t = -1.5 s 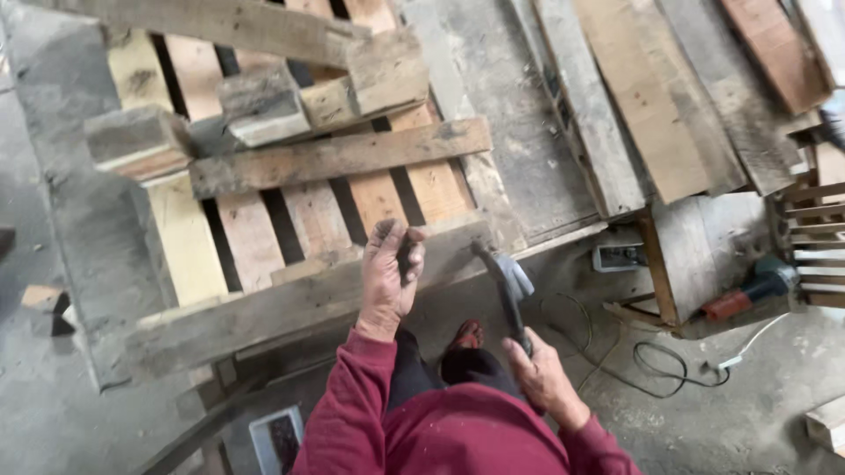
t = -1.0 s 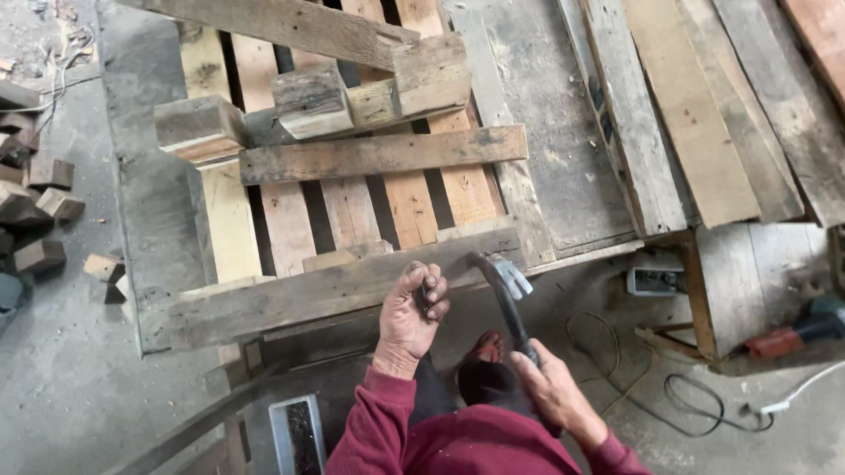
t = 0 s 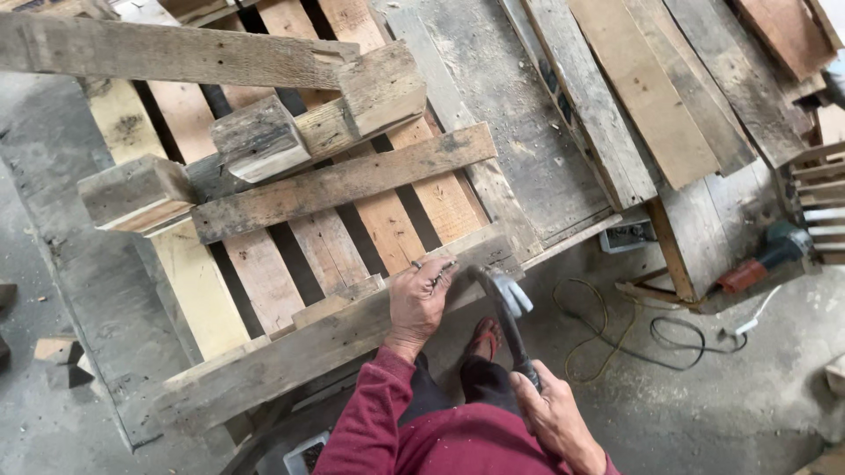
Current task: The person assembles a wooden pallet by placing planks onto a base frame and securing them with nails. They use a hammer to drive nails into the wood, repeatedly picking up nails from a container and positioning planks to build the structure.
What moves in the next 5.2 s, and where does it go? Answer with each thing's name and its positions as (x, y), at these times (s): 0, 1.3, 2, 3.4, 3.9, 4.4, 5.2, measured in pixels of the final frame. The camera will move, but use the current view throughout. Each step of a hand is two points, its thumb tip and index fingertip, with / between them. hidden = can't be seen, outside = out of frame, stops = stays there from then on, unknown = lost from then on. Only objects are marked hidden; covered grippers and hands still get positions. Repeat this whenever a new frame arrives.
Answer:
claw hammer: (510, 330) (538, 340) (733, 366) (513, 337) (551, 303) (604, 298) (299, 354)
handful of nails: (437, 276) (370, 279) (361, 280) (383, 318) (389, 280) (425, 260) (140, 455)
left hand: (457, 271)/(454, 264) (376, 268)/(371, 257) (368, 274)/(369, 277) (367, 300)/(373, 299) (399, 263)/(412, 277) (439, 256)/(438, 260) (139, 448)/(140, 450)
right hand: (514, 380)/(515, 386) (545, 393)/(547, 395) (587, 369)/(584, 369) (520, 382)/(526, 383) (570, 335)/(582, 341) (640, 348)/(631, 335) (325, 372)/(347, 348)

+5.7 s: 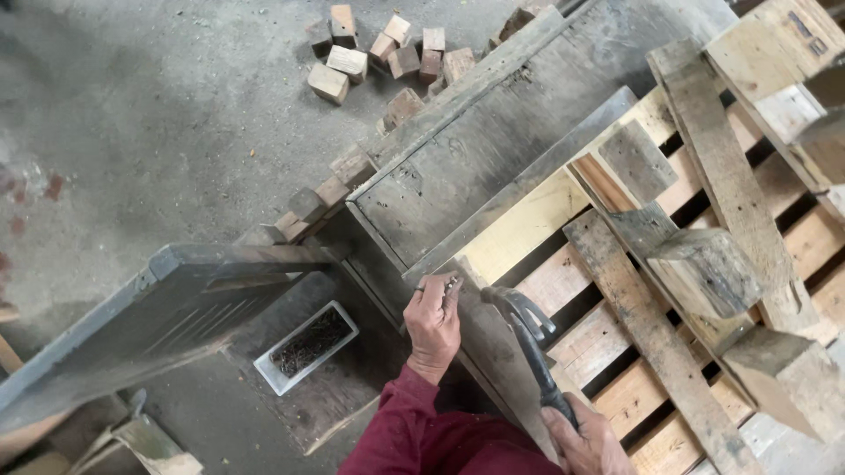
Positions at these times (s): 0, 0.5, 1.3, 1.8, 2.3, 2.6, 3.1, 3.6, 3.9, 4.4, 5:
claw hammer: (533, 356) (530, 335) (558, 340) (477, 401) (505, 386) (494, 403) (680, 324) (770, 367) (531, 314) (528, 317) (535, 321)
handful of nails: (450, 284) (462, 281) (413, 248) hidden hidden hidden hidden hidden hidden hidden (418, 326)
left hand: (457, 280)/(453, 277) (464, 284)/(462, 271) (424, 244)/(418, 251) (455, 232)/(441, 240) (455, 233)/(441, 242) (453, 231)/(442, 243) (416, 233)/(414, 242) (418, 233)/(416, 241) (413, 231)/(404, 234) (412, 231)/(408, 234) (408, 302)/(415, 306)
right hand: (546, 405)/(550, 410) (545, 395)/(555, 398) (566, 399)/(561, 399) (539, 425)/(542, 391) (549, 415)/(548, 390) (533, 444)/(533, 413) (620, 415)/(599, 381) (670, 411)/(638, 377) (541, 354)/(550, 355) (551, 361)/(554, 361) (556, 377)/(556, 382)

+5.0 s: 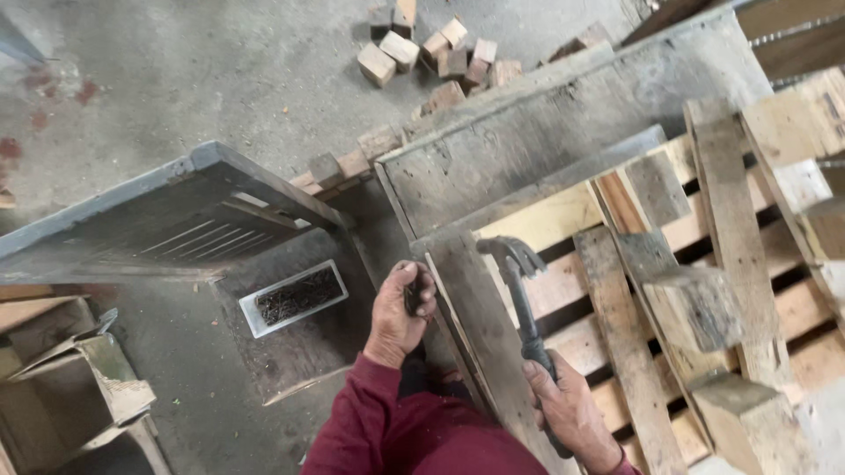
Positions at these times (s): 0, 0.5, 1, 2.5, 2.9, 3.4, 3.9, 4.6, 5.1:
claw hammer: (524, 317) (533, 366) (579, 382) (689, 396) (525, 377) (553, 431) outside outside outside
handful of nails: (413, 294) (464, 300) (427, 279) hidden hidden (456, 290) (517, 374) (597, 473) (587, 466)
left hand: (409, 270)/(415, 275) (470, 300)/(471, 290) (443, 264)/(442, 245) (433, 183)/(432, 194) (431, 186)/(435, 182) (453, 264)/(458, 265) (533, 376)/(524, 378) outside outside
right hand: (534, 371)/(533, 379) (542, 424)/(539, 422) (564, 429)/(560, 415) (629, 459)/(614, 426) (527, 422)/(527, 426) outside/(534, 465) outside outside outside

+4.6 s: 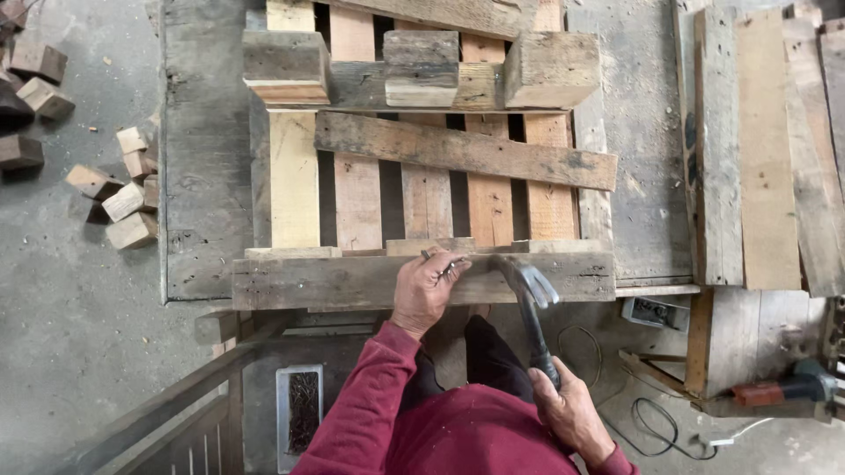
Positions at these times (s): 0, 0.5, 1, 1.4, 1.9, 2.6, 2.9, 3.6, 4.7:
claw hammer: (533, 330) (525, 333) (533, 326) (515, 326) (500, 336) (547, 314) (492, 317) (481, 319) (486, 363)
handful of nails: (452, 267) (449, 269) (400, 202) (391, 209) (384, 207) (367, 231) (374, 283) (362, 297) (375, 294)
left hand: (469, 266)/(465, 256) (466, 276)/(464, 265) (407, 201)/(403, 197) (398, 201)/(392, 192) (390, 194)/(391, 196) (348, 198)/(353, 199) (355, 258)/(354, 255) (342, 265)/(353, 266) (387, 287)/(391, 273)
right hand: (532, 375)/(534, 383) (532, 386)/(536, 388) (540, 370)/(533, 375) (517, 366)/(517, 379) (510, 375)/(519, 366) (541, 365)/(536, 363) (497, 357)/(498, 365) (492, 362)/(488, 357) (471, 406)/(475, 400)

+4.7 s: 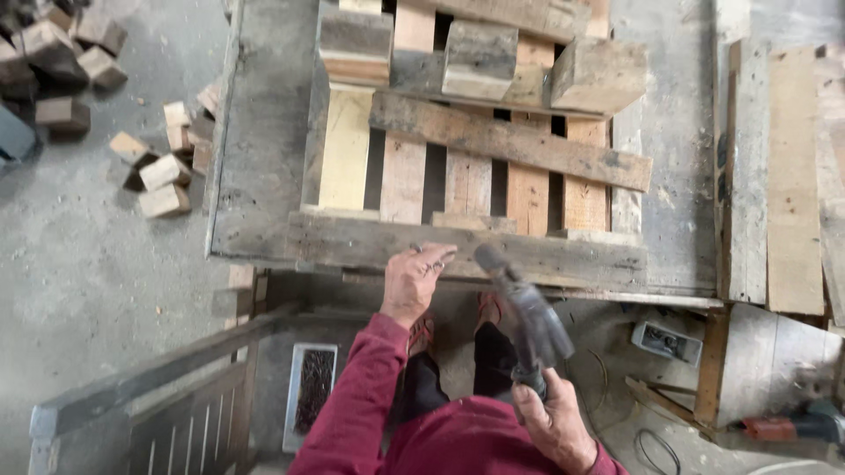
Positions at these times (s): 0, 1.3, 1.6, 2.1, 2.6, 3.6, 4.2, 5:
claw hammer: (528, 346) (740, 376) (500, 339) (503, 321) (484, 303) (510, 215) stops
stained brown wooden plank: (510, 141) (510, 141) (510, 141) (510, 141) (510, 141) (530, 141) outside (521, 77)
handful of nails: (433, 265) (386, 210) (385, 213) (391, 202) hidden hidden hidden hidden
left hand: (445, 261)/(451, 247) (392, 192)/(392, 184) (391, 196)/(395, 192) (391, 197)/(400, 199) (489, 290)/(510, 282) (445, 142)/(442, 165) outside (506, 115)/(482, 93)
right hand: (515, 380)/(518, 377) (568, 360)/(561, 361) (507, 367)/(510, 370) (507, 368)/(510, 369) (521, 347)/(529, 336) (534, 180)/(531, 139) (495, 101)/(487, 107) (650, 76)/(677, 61)

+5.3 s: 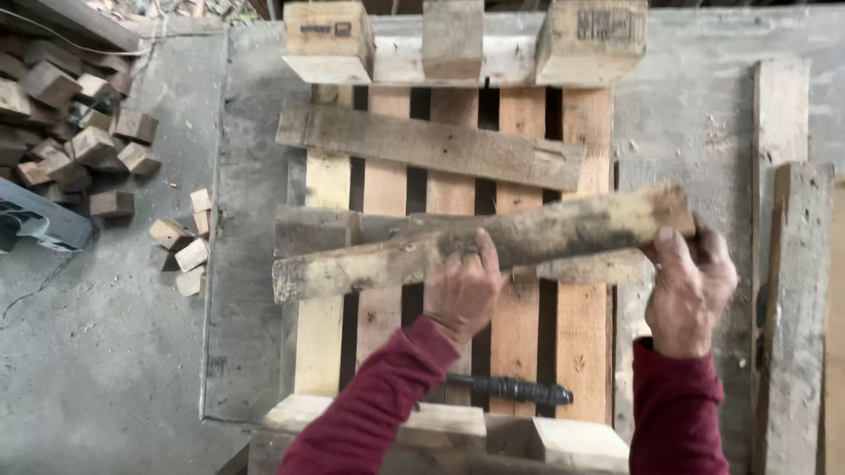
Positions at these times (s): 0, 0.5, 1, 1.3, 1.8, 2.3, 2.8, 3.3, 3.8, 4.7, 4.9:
stained brown wooden plank: (486, 244) (354, 234) (461, 254) (457, 272) (480, 254) (484, 265) (475, 264) (449, 298) (436, 321) (492, 231) (445, 209)
left hand: (513, 282)/(486, 236) (322, 249)/(317, 239) (510, 306)/(488, 295) (575, 326)/(566, 252) (578, 311)/(561, 251) (569, 310)/(562, 247) (570, 307)/(568, 249) (551, 351)/(546, 291) (548, 318)/(560, 282) (574, 225)/(523, 204) (463, 133)/(453, 141)
right hand: (671, 242)/(673, 240) (572, 295)/(571, 270) (636, 256)/(638, 236) (670, 285)/(657, 268) (651, 307)/(648, 282) (652, 300)/(646, 279) (655, 305)/(653, 281) (619, 342)/(618, 320) (636, 368)/(636, 358) (543, 348)/(568, 316) (469, 395)/(473, 356)

